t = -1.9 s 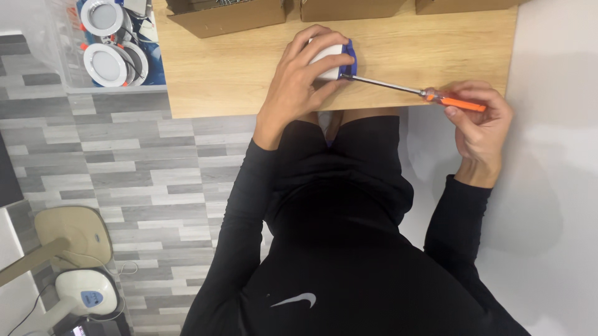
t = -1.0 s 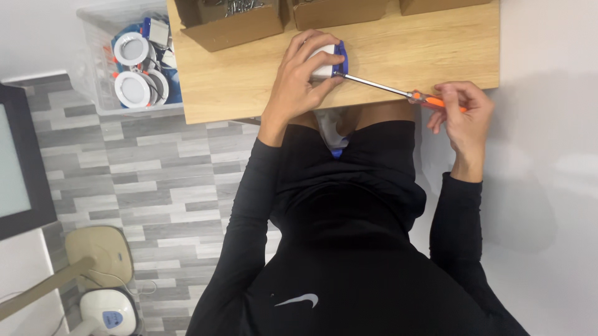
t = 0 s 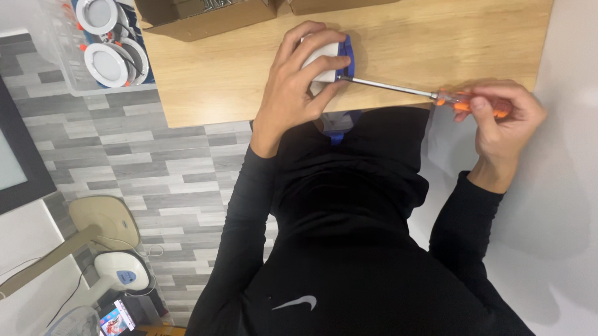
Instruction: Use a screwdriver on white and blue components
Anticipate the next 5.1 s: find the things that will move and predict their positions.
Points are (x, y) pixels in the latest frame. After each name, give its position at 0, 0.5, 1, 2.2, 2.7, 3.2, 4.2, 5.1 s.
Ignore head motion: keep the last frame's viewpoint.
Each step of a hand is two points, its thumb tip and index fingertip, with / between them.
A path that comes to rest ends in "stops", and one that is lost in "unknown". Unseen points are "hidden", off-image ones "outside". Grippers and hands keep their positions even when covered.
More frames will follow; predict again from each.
orange-handled screwdriver: (433, 95) (437, 96) (442, 90) (443, 93) (460, 84) (467, 61) (434, 34) (413, 29)
left hand: (345, 76)/(345, 65) (343, 75)/(347, 65) (335, 78)/(347, 65) (337, 77)/(347, 65) (349, 68)/(345, 66) outside/(220, 2) (398, 298)/(386, 306) (310, 327)/(297, 306)
right hand: (473, 93)/(474, 94) (491, 83)/(476, 85) (468, 97)/(493, 79) (487, 93)/(487, 89) (505, 95)/(512, 90) (511, 75)/(516, 74) (457, 52)/(465, 48) (398, 53)/(410, 33)

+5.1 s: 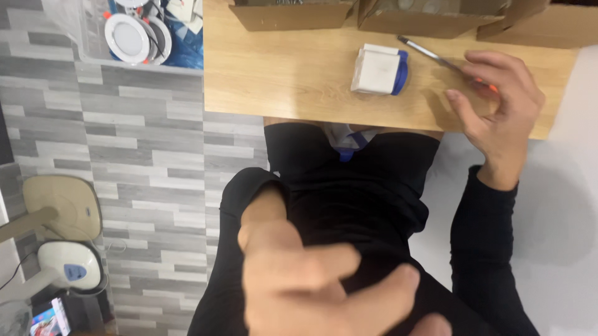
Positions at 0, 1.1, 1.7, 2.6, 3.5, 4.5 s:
orange-handled screwdriver: (452, 67) (467, 81) (467, 81) (467, 81) (467, 81) (506, 101)
blue and black lidded socket: (400, 73) (402, 78) (410, 90) (485, 139) (517, 126) hidden
left hand: (404, 322)/(374, 302) (501, 329)/outside (487, 319)/outside (474, 124)/(497, 131) outside unknown
right hand: (445, 84)/(460, 69) (377, 95)/(395, 54) (386, 105)/(414, 64) (433, 141)/(499, 105) (469, 135)/(551, 104) (443, 77)/(446, 77)

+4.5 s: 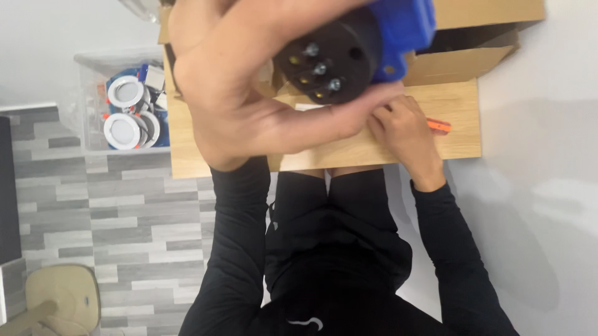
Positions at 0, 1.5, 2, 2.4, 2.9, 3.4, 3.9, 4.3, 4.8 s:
orange-handled screwdriver: (429, 124) outside outside outside outside outside outside outside outside
right hand: (375, 114)/(377, 113) outside outside outside outside outside outside outside/(394, 9) outside

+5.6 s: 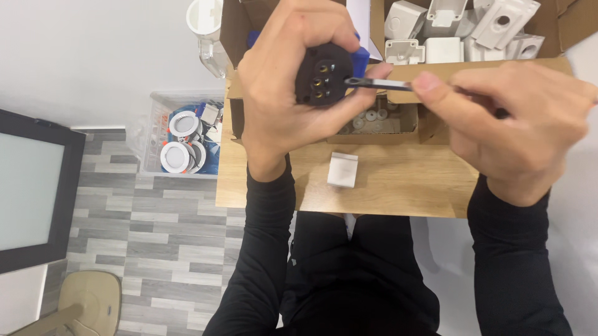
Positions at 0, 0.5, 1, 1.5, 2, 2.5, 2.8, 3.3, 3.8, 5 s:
orange-handled screwdriver: (458, 91) (457, 87) (462, 78) (460, 89) (509, 81) (472, 138) (484, 132) (476, 136) (583, 125) (503, 147)
blue and black lidded socket: (329, 73) (336, 72) (326, 74) (338, 81) (278, 31) (352, 54) (426, 89) (419, 95) stops
left hand: (387, 64)/(350, 50) (374, 69)/(354, 53) (360, 46)/(343, 47) (377, 68)/(360, 55) (335, 35)/outside (304, 6)/(389, 24) (413, 49)/(460, 45) (411, 47)/(422, 74) (421, 41)/(422, 90) (416, 40)/(419, 79)
right hand: (451, 61)/(424, 84) (464, 69)/(406, 80) (434, 61)/(427, 62) (469, 58)/(410, 79) (490, 73)/(502, 40) (407, 129)/(449, 73) (400, 117)/(469, 57) (393, 120)/(457, 64) (551, 115)/(469, 91) (440, 153)/(467, 74)

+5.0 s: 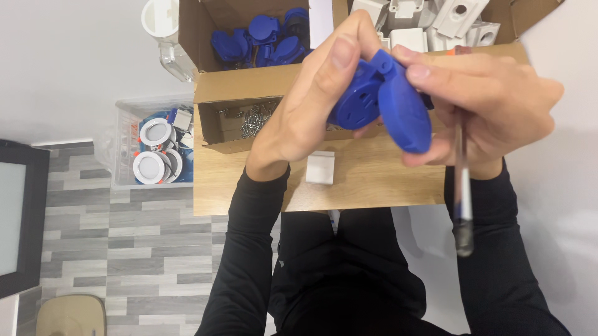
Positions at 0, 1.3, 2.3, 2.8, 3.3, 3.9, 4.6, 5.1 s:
orange-handled screwdriver: (461, 140) (443, 136) (445, 126) (469, 116) (463, 103) (475, 108) (474, 108) (479, 102)
blue and black lidded socket: (376, 98) (374, 104) (377, 83) (395, 79) (392, 49) (393, 49) (398, 52) (391, 53)
left hand: (353, 44)/(372, 79) (359, 84)/(381, 84) (372, 95)/(399, 47) (407, 94)/(415, 36) (390, 77)/(385, 4) (390, 81)/(392, 16) (404, 109)/outside (380, 86)/(380, 16)
right hand: (403, 149)/(420, 71) (357, 133)/(410, 86) (358, 114)/(423, 71) (435, 93)/(444, 24) (429, 72)/(442, 31) (448, 95)/(461, 19) (427, 80)/(460, 23) (450, 93)/(465, 5)

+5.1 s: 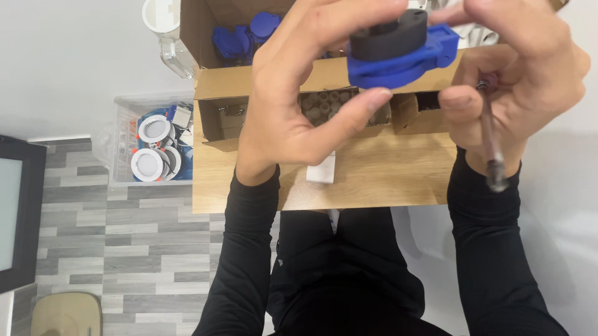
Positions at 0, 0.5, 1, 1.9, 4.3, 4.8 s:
orange-handled screwdriver: (485, 103) (490, 108) (481, 109) (481, 107) (341, 169) (343, 162)
white plastic socket housing: (321, 168) (321, 168) (321, 168) (321, 168) (311, 167) (310, 166)
left hand: (387, 85)/(389, 13) (380, 75)/(401, 38) (383, 73)/(385, 4) (398, 105)/(391, 7) (247, 16)/(220, 5) outside/(216, 35)
right hand: (456, 93)/(473, 4) (453, 73)/(467, 17) (439, 69)/(465, 25) (439, 85)/(455, 24) (325, 183)/(313, 167) (327, 184)/(311, 159)

